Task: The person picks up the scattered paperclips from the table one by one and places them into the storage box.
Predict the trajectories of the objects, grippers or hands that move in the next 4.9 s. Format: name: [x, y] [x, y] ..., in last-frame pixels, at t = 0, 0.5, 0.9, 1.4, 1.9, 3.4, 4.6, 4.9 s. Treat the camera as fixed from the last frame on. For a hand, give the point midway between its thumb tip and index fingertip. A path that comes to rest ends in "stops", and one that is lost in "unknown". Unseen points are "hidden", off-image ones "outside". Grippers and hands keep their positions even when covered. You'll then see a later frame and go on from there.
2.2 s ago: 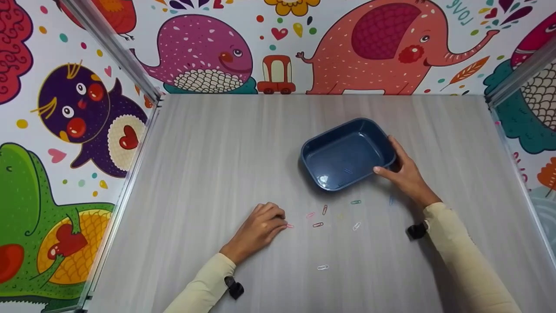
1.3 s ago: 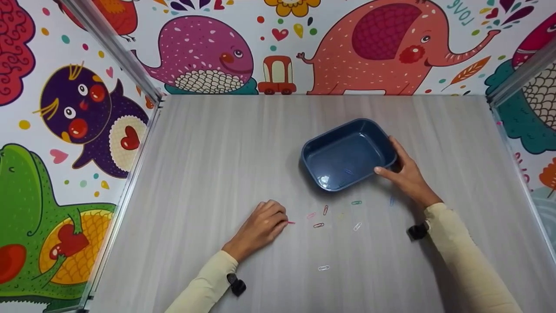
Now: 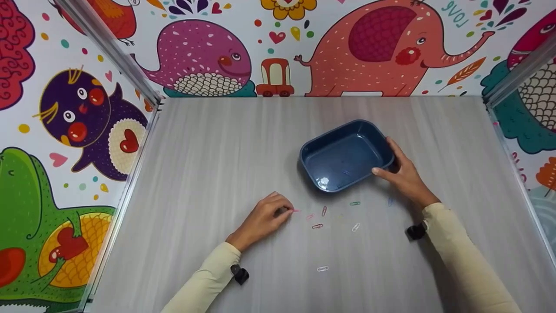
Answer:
pink paperclip: [295, 210] [297, 199] [303, 193] [310, 187] [316, 181] [333, 166] [344, 150] [351, 150]
left hand: [293, 215] [296, 203] [301, 197] [307, 191] [313, 186] [331, 170] [340, 153] [347, 153]

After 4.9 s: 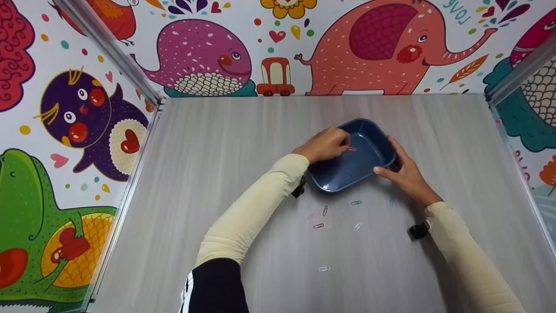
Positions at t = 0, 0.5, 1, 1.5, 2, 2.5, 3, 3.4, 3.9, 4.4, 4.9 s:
pink paperclip: [352, 150] [351, 160] [349, 164] stops
left hand: [348, 153] [348, 163] [345, 168] [353, 162] [350, 162] [340, 170] [325, 178] [317, 184] [312, 191] [309, 202] [308, 209]

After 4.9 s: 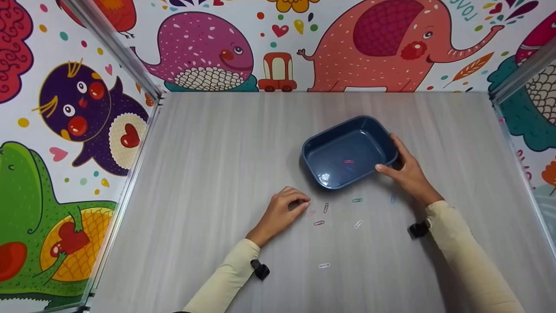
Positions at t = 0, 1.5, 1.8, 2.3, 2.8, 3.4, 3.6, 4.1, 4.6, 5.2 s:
pink paperclip: [312, 213] [312, 213] [312, 213] [313, 214] [314, 212] [311, 210] [310, 208] [308, 204] [307, 199] [309, 191]
left hand: [309, 206] [311, 218] [311, 218] [311, 217] [310, 215] [309, 213] [308, 213] [305, 209] [304, 204] [306, 196]

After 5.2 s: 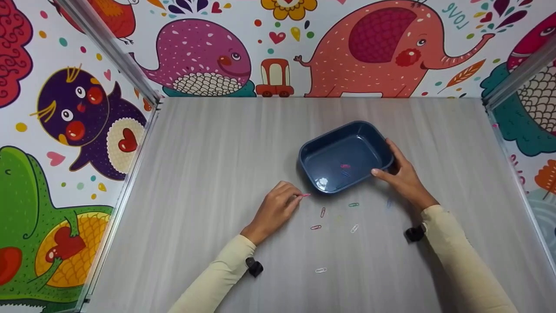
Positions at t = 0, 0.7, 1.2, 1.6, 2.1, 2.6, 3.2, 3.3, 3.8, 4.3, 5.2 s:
pink paperclip: [306, 196] [314, 186] [323, 179] [329, 176] [334, 171] [340, 166] [345, 158] [344, 156] [349, 153] [357, 153] [356, 161]
left hand: [302, 201] [313, 190] [320, 183] [325, 181] [332, 175] [338, 170] [341, 161] [342, 159] [345, 157] [352, 156] [350, 165]

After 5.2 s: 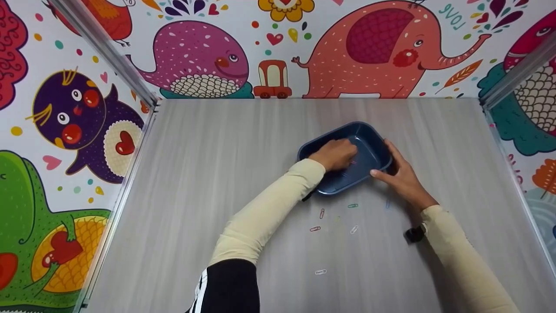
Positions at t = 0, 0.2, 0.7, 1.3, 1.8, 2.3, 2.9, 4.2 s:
left hand: [349, 166] [348, 165] [352, 163] [350, 168] [351, 169] [347, 175] [337, 188] [318, 211]

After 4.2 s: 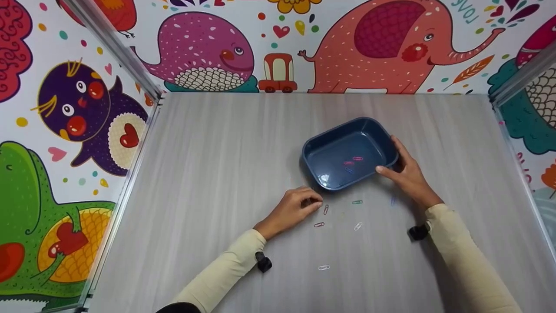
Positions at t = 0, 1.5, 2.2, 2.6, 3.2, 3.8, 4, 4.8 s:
red paperclip: [319, 224] [319, 224] [320, 225] [320, 225] [320, 223] [318, 221] [316, 219] [315, 212]
left hand: [323, 207] [317, 229] [317, 229] [317, 226] [317, 226] [314, 225] [313, 224] [311, 217]

